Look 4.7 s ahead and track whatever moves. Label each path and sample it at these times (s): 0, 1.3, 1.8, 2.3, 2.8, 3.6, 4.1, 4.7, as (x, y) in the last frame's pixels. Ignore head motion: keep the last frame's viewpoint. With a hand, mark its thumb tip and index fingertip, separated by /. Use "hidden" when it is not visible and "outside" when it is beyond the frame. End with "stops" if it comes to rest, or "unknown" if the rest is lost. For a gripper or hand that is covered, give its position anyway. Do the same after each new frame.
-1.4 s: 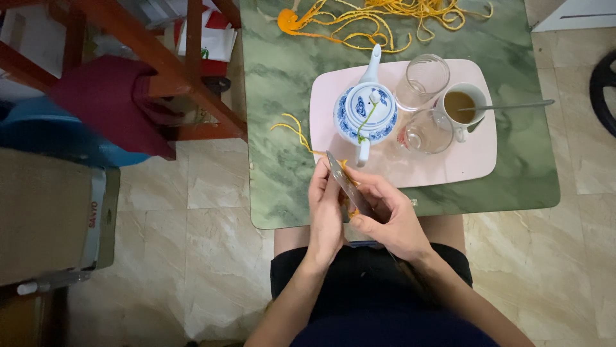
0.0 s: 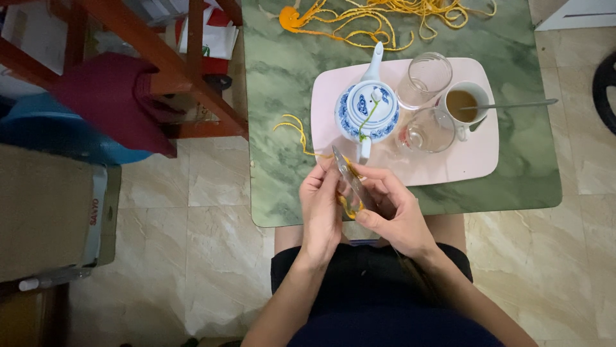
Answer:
large kitchen knife: (366, 200) (376, 198) (377, 196) (377, 194) (376, 194) (361, 186) (374, 196) (377, 194)
right hand: (356, 216)/(357, 170) (378, 201)/(361, 166) (381, 202)/(361, 165) (377, 198)/(364, 169) (381, 196)/(360, 163) (363, 215)/(354, 164) (382, 202)/(357, 165) (375, 199)/(360, 167)

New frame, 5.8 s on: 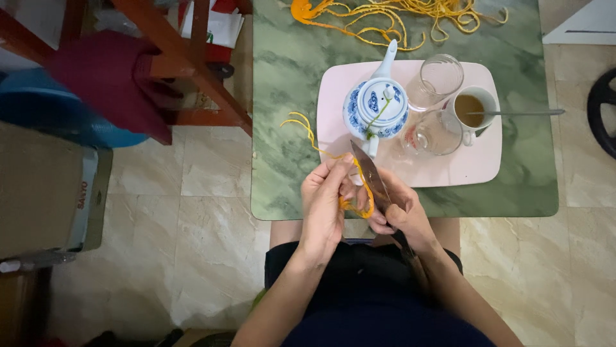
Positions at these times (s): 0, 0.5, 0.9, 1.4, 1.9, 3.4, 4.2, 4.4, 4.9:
curled orange peel strip with two thin strands: (360, 172) (361, 173) (362, 168) (363, 169) (363, 172) (354, 170) (353, 162) stops
left hand: (344, 160)/(347, 170) (348, 162)/(354, 170) (345, 157)/(348, 172) (351, 160)/(359, 164) (351, 161)/(354, 175) (338, 158)/(331, 175) (335, 156)/(342, 162) (334, 157)/(339, 167) (338, 160)/(346, 169)
right hand: (381, 208)/(364, 165) (384, 207)/(366, 167) (393, 201)/(371, 171) (384, 206)/(371, 166) (389, 205)/(373, 170) (406, 192)/(358, 190) (371, 214)/(364, 161) (362, 224)/(359, 167) (364, 226)/(364, 157)

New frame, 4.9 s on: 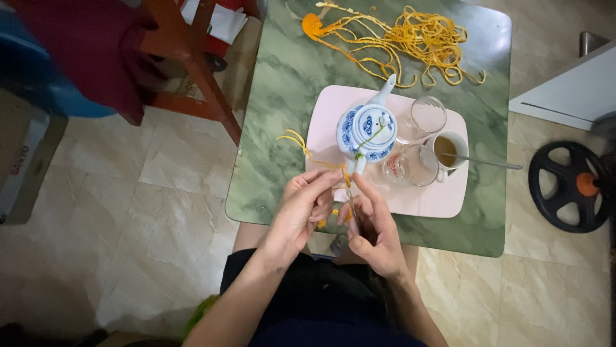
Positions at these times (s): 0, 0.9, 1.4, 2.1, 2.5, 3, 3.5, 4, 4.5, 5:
curled orange peel strip with two thin strands: (346, 177) (336, 157) (341, 158) (344, 163) (342, 160) (345, 163) (350, 166) (345, 165) stops
left hand: (336, 173)/(341, 182) (332, 173)/(338, 166) (344, 180)/(340, 165) (342, 181)/(346, 162) (337, 176)/(342, 166) (336, 176)/(345, 166) (341, 181)/(351, 171) (337, 177)/(343, 169) stops
right hand: (350, 241)/(359, 176) (338, 230)/(351, 179) (357, 219)/(355, 175) (375, 218)/(355, 177) (343, 230)/(352, 177) (347, 234)/(353, 177) (349, 232)/(355, 179) (386, 227)/(362, 182) (379, 224)/(361, 184) (385, 220)/(356, 184)

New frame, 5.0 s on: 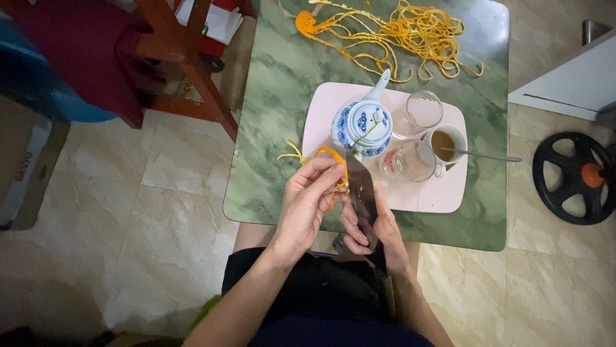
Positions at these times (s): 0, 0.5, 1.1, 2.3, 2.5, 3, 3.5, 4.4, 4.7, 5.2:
large kitchen knife: (365, 211) (364, 211) (363, 210) (364, 208) (363, 208) (362, 208) (351, 209) (351, 210) (362, 206) (362, 208)
right hand: (384, 217)/(355, 181) (384, 219)/(352, 179) (379, 220)/(353, 180) (379, 219)/(351, 182) (375, 217)/(354, 178) (374, 208)/(353, 178) (349, 220)/(348, 174) (344, 223)/(351, 169) (370, 217)/(352, 174) (374, 210)/(341, 188)

